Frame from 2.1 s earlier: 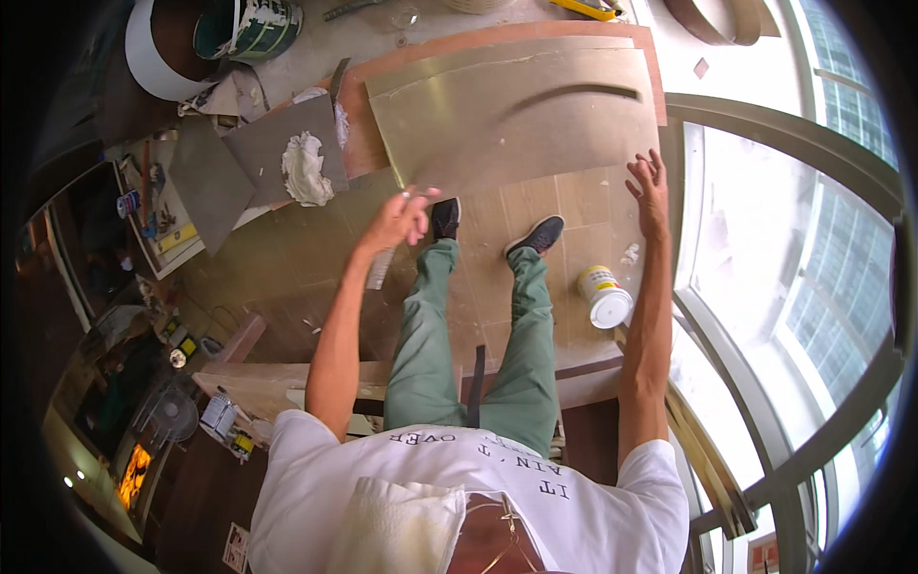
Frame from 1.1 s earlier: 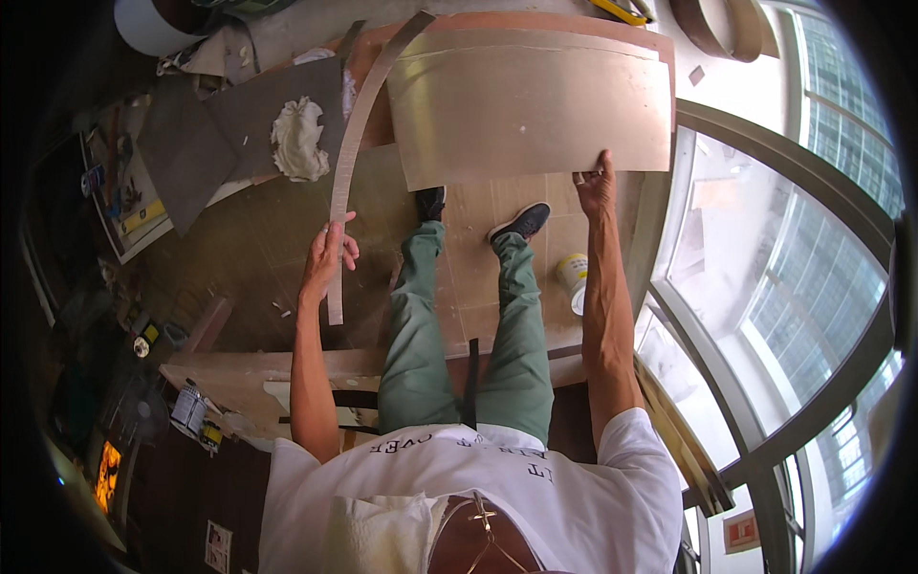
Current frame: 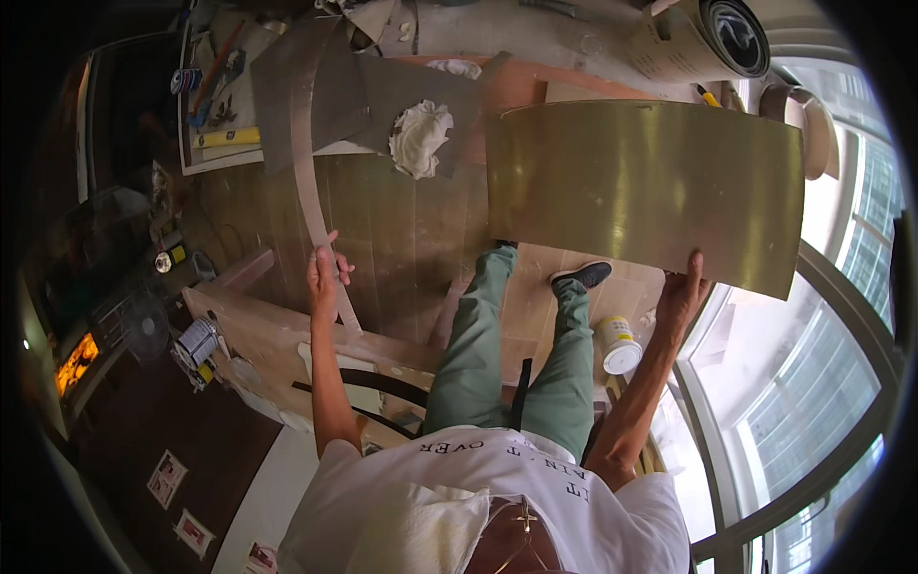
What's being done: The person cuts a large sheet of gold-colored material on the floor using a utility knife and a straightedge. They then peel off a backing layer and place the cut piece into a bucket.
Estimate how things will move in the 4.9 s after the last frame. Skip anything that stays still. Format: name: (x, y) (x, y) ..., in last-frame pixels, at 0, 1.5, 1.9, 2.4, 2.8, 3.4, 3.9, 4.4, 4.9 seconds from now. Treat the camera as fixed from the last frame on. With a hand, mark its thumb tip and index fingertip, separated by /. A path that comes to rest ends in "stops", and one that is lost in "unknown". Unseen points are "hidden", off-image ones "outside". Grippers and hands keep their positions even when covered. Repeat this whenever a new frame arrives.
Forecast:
long thin flexible strip: (304, 172) (610, 205) (645, 236) (642, 226) (639, 226) (619, 208) (629, 222) (622, 221) (614, 208)
gold metal sheet: (648, 187) (454, 74) stops
left hand: (320, 249)/(335, 233) (475, 224)/(480, 214) (584, 241)/(591, 229) (564, 239)/(570, 227) (564, 239)/(570, 228) (525, 204)/(519, 197) (522, 238)/(526, 234) (519, 232)/(523, 228) (524, 217)/(522, 211)
right hand: (697, 254)/(700, 235) (657, 206)/(650, 192) (705, 258)/(696, 252) (705, 235)/(698, 225) (700, 227)/(696, 220) (704, 233)/(697, 226) (701, 229)/(695, 221) (686, 223)/(682, 215) (681, 219)/(675, 211)

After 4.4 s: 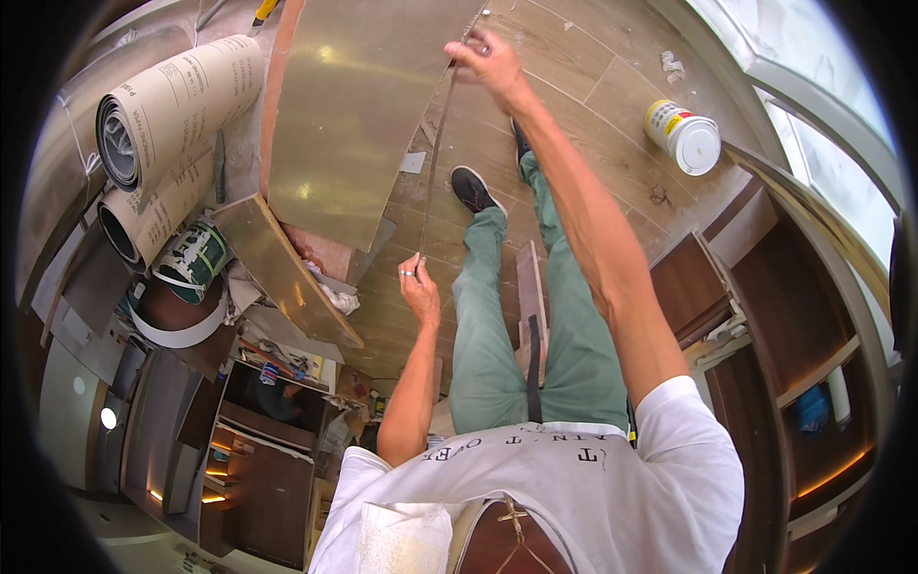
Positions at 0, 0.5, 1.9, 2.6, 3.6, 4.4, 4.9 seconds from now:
long thin flexible strip: (438, 143) (420, 148) (399, 200) (410, 159) hidden hidden hidden
gold metal sheet: (359, 108) (359, 108) (359, 108) (359, 108) (362, 81) (325, 105) (322, 136)
left hand: (421, 262)/(420, 256) (411, 249)/(407, 245) (378, 246)/(376, 252) (375, 245)/(368, 248) (387, 215)/(354, 169) (399, 209)/(360, 166) (424, 190)/(398, 177)
right hand: (450, 48)/(458, 34) (446, 53)/(454, 41) (387, 186)/(393, 175) (385, 182)/(404, 150) (451, 29)/(502, 1) outside outside

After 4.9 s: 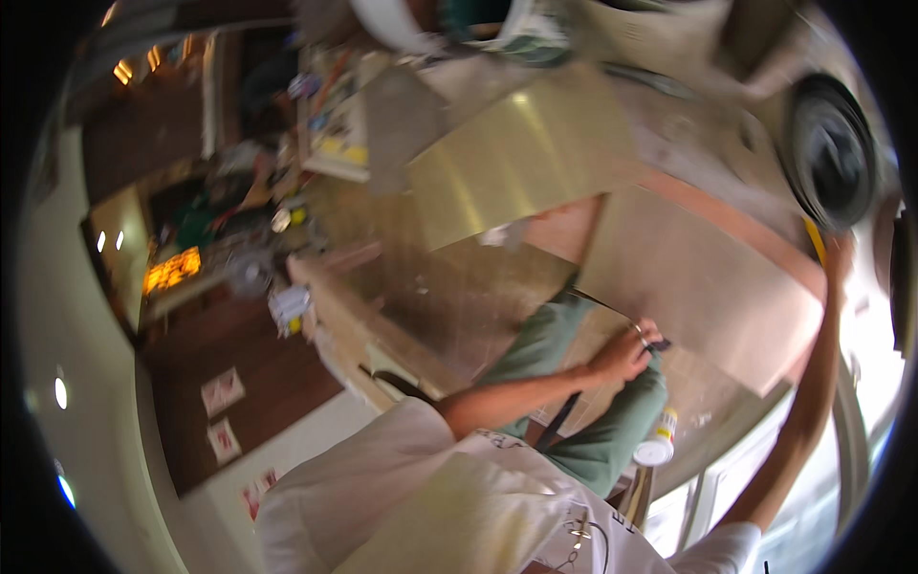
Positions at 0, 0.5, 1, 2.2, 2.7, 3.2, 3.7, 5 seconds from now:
gold metal sheet: (700, 284) (691, 278) (715, 298) (701, 328) (705, 312) (714, 316) (715, 300) (715, 290)
metal file with wooden handle: (850, 220) (853, 198) hidden (842, 348) (829, 315) hidden hidden hidden
left hand: (646, 354)/(657, 337) (661, 304)/(662, 297) (671, 319)/(667, 304) (654, 289)/(659, 292) (680, 338)/(665, 327) (713, 279)/(706, 257) (712, 263)/(701, 246) (712, 252)/(702, 228)
right hand: (835, 230)/(843, 220) (854, 218)/(859, 210) (878, 383)/(879, 370) (815, 370)/(826, 349) (813, 342)/(827, 320) (866, 402)/(865, 378) unknown

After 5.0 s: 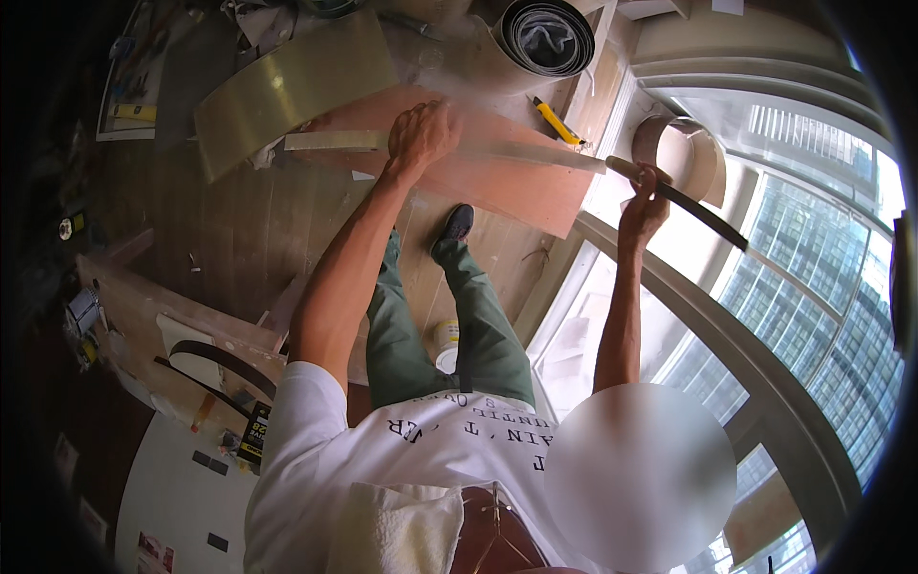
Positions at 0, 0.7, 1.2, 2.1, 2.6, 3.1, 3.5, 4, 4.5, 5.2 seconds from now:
gold metal sheet: (462, 146) (429, 136) (427, 133) (394, 137) (401, 131) (401, 130) (380, 138) (380, 138) (379, 140) (419, 143)
metal file with wooden handle: (674, 197) (613, 176) (579, 164) (515, 147) (482, 130) (477, 111) (426, 112) (432, 109) (350, 99) (331, 118)
left hand: (456, 114)/(447, 104) (457, 115)/(450, 112) (458, 109)/(453, 108) (384, 107)/(379, 109) (388, 101)/(387, 100) (379, 97)/(383, 89) (343, 110)/(348, 106) (324, 161)/(324, 131) (334, 156)/(330, 138) (340, 155)/(338, 141)
right hand: (650, 172)/(642, 167) (577, 153)/(568, 147) (544, 147)/(538, 138) (487, 132)/(481, 130) (430, 123)/(425, 118) (424, 113)/(419, 107) (376, 114)/(372, 110) (382, 114)/(379, 111) (302, 120)/(296, 120) (292, 138)/(288, 136)

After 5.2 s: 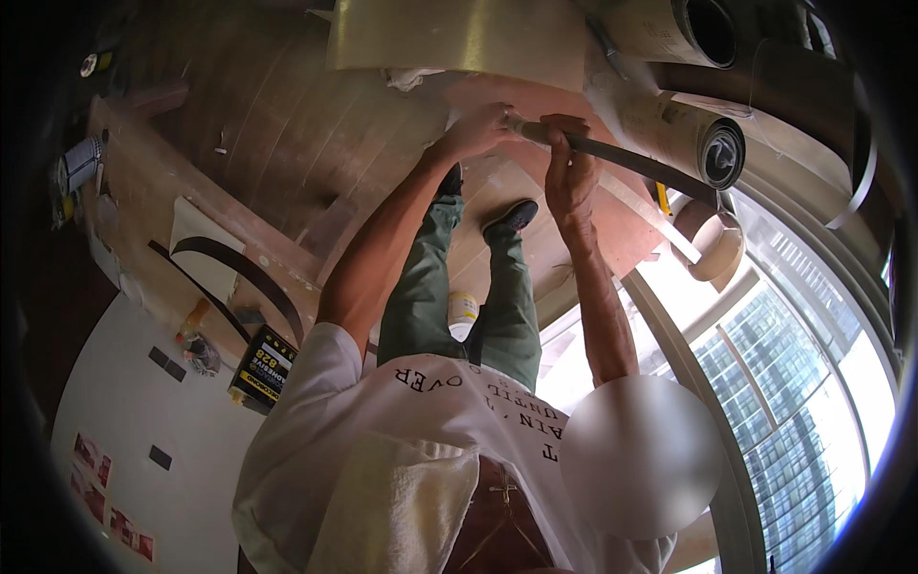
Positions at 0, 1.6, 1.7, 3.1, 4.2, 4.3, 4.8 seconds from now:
gold metal sheet: (602, 178) (572, 191) (573, 183) (581, 208) (544, 198) stops
metal file with wooden handle: (620, 155) (679, 305) (675, 291) (637, 301) (578, 287) stops
left hand: (522, 138)/(522, 121) (505, 157)/(520, 143) (504, 158)/(519, 144) (476, 168)/(491, 155) (461, 128)/(454, 128) (458, 123)/(448, 125) (431, 93)/(433, 101)
right hand: (561, 133)/(553, 124) (669, 266)/(663, 252) (668, 264)/(662, 250) (658, 301)/(639, 288) (590, 278)/(583, 281) stops

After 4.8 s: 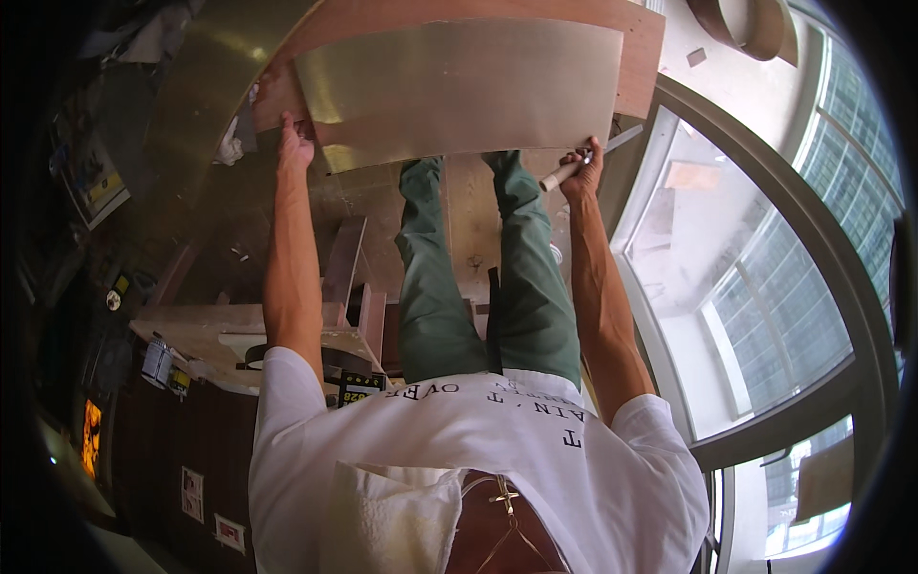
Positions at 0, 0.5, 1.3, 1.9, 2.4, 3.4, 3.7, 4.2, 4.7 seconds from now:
gold metal sheet: (462, 89) (461, 90) (466, 94) (492, 83) (495, 83) (486, 83) (484, 83) (479, 88) (469, 81)
metal file with wooden handle: (591, 155) (592, 156) (596, 157) (577, 215) (539, 206) (506, 204) (481, 206) (461, 205) (438, 211)
left hand: (284, 111)/(299, 110) (283, 115)/(293, 113) (331, 131)/(333, 136) (422, 100)/(412, 72) (480, 90)/(512, 35) stops
right hand: (596, 139)/(591, 145) (596, 141)/(591, 146) (607, 147)/(594, 147) (581, 211)/(573, 206) (548, 206)/(541, 200) (513, 204)/(501, 195) (489, 204)/(476, 195) (470, 204)/(459, 195) (444, 208)/(432, 200)

